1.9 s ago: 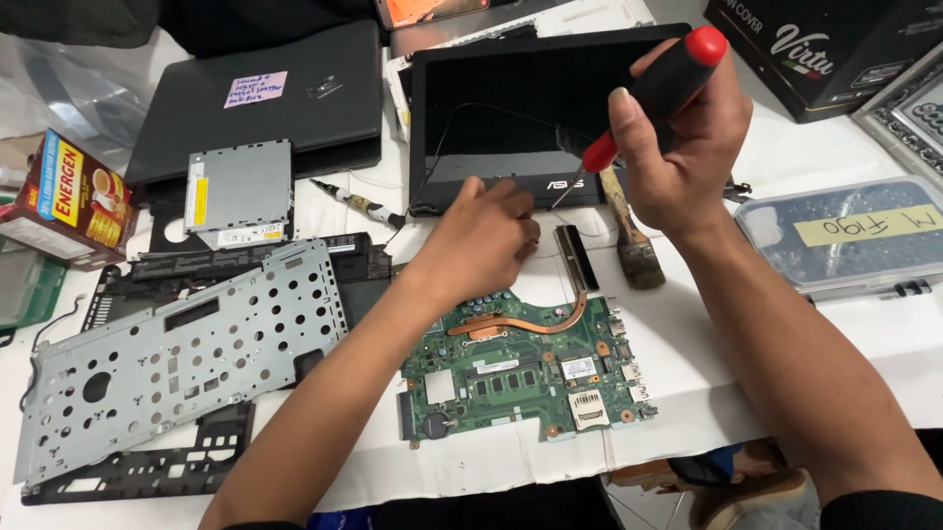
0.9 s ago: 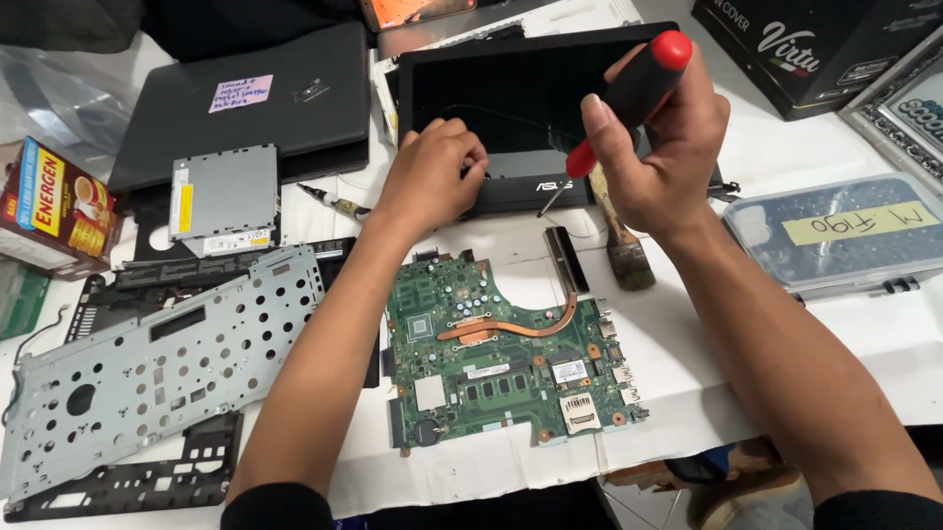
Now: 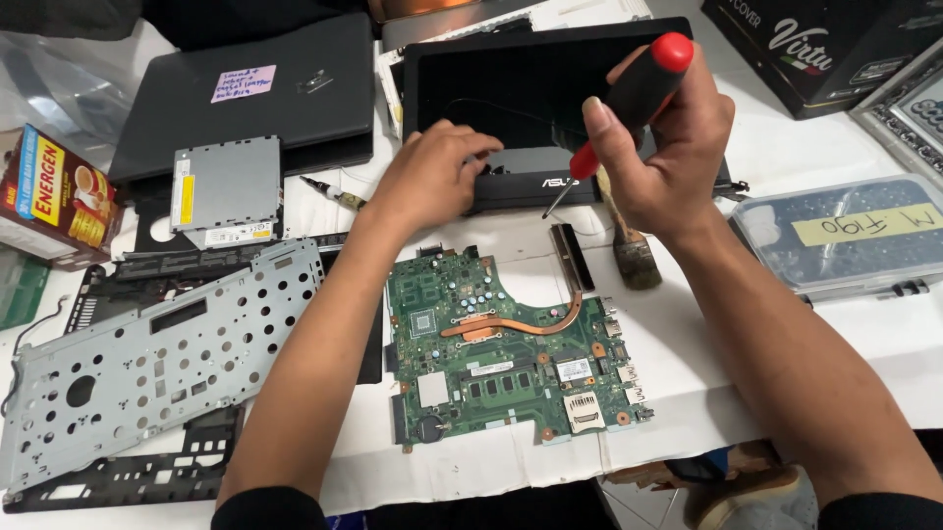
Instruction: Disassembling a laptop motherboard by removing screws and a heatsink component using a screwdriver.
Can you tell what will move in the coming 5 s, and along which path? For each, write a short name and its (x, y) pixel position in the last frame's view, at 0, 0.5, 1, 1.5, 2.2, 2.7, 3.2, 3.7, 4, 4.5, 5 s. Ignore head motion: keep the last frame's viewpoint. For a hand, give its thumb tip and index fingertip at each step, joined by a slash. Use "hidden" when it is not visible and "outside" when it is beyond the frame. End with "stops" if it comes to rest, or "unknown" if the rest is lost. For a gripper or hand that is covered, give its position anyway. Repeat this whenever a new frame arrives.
red and black screwdriver: (629, 103) (628, 107) (624, 109) (619, 113) (591, 145) (565, 165) (636, 149) (628, 150) (686, 129) (899, 120) (856, 99)
copper heat pipe heatsink: (542, 330) (542, 330) (542, 330) (542, 330) (542, 330) (542, 330) (544, 326) (567, 323) (585, 318) (532, 66) (596, 94)
left hand: (480, 167)/(503, 147) (465, 186)/(516, 139) (467, 198)/(522, 143) (473, 187)/(520, 142) (450, 202)/(470, 177) (450, 219)/(450, 208) (505, 331)/(513, 334) (527, 337)/(522, 335) (512, 320)/(536, 311) (496, 101)/(517, 80) (572, 96)/(578, 94)
right hand: (594, 101)/(619, 87) (594, 103)/(618, 86) (588, 107)/(616, 92) (584, 110)/(611, 95) (557, 145)/(583, 121) (540, 164)/(559, 146) (637, 109)/(653, 100) (620, 106)/(638, 104) (703, 94)/(685, 135) outside/(906, 92) (895, 50)/(873, 46)

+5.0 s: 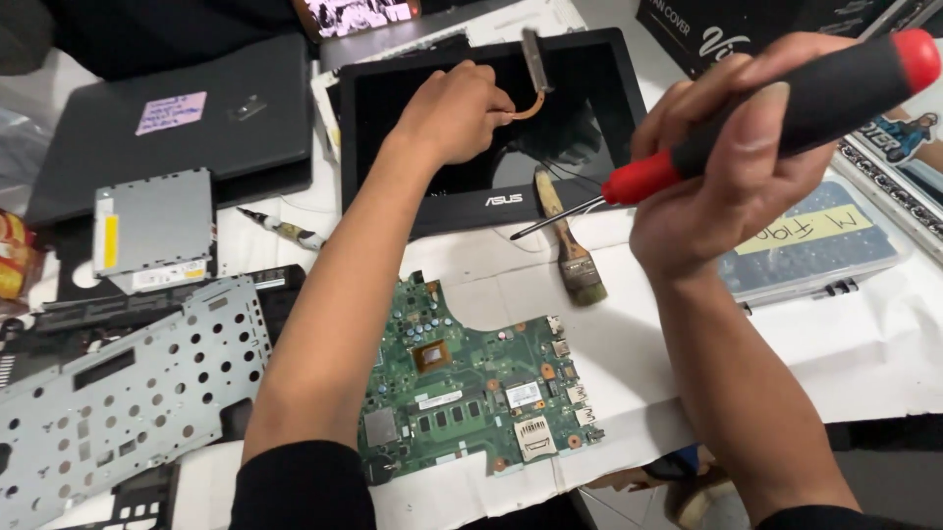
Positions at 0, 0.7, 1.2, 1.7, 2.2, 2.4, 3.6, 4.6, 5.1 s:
red and black screwdriver: (729, 144) (611, 158) (403, 305) (378, 322) (376, 326) (381, 326) (297, 391) (281, 405) (309, 383)
copper heat pipe heatsink: (526, 113) (509, 163) stops
left hand: (503, 116)/(511, 113) (339, 312)/(336, 265) (364, 451)/(343, 419) (362, 464)/(353, 421) (360, 465)/(352, 422) (362, 466)/(352, 421) (362, 464)/(358, 427) (359, 455)/(356, 424) (338, 450)/(332, 437)
right hand: (754, 100)/(743, 87) (583, 136)/(592, 115) (377, 335)/(390, 275) (360, 340)/(372, 298) (353, 348)/(372, 301) (363, 344)/(375, 301) (303, 407)/(289, 371) (313, 419)/(294, 387) (341, 402)/(318, 357)

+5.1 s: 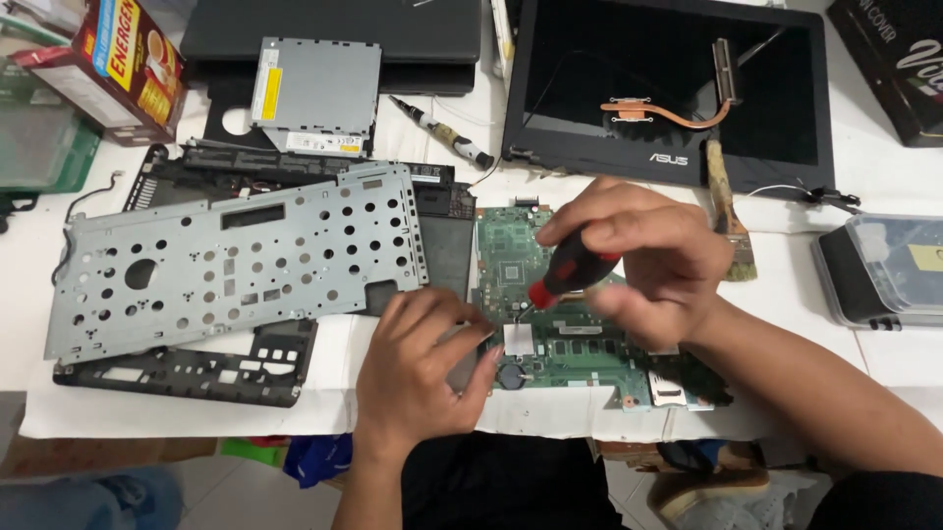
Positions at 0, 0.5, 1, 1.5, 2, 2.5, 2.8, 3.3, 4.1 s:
red and black screwdriver: (569, 266) (569, 251) (583, 256) (567, 249) (585, 240) (560, 234) (564, 226) (560, 238) (567, 244)
left hand: (497, 347)/(489, 334) (494, 348)/(487, 333) (494, 349)/(485, 332) (492, 344)/(483, 330) (494, 333)/(484, 327) (536, 210)/(565, 200) (554, 287)/(583, 259) (551, 288)/(545, 278) (522, 308)/(543, 311)
right hand: (597, 292)/(592, 244) (608, 249)/(600, 189) (608, 258)/(605, 208) (565, 256)/(583, 206) (581, 233)/(633, 191) (563, 249)/(594, 186) (575, 252)/(589, 177) (561, 277)/(601, 188) (563, 265)/(633, 164)

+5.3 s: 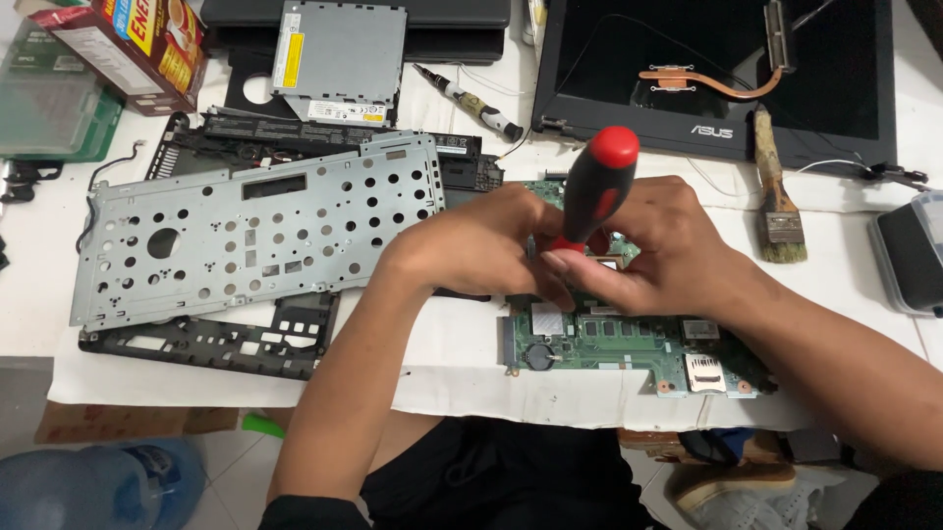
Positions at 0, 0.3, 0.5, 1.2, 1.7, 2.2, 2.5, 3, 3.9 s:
red and black screwdriver: (588, 203) (599, 223) (616, 233) (631, 234) (663, 224) (718, 139) (784, 101) (911, 28) (905, 19)
left hand: (565, 307)/(570, 287) (573, 298)/(567, 296) (578, 308)/(558, 300) (578, 302)/(568, 301) (593, 308)/(585, 300) (596, 265)/(582, 272) (599, 238)/(549, 253) (640, 126)/(621, 158) (603, 91)/(608, 103)
right hand: (553, 258)/(563, 243) (553, 273)/(576, 255) (551, 283)/(560, 254) (552, 274)/(566, 248) (566, 247)/(576, 237) (649, 122)/(650, 157) (720, 71)/(704, 112) outside/(865, 33) outside/(842, 41)

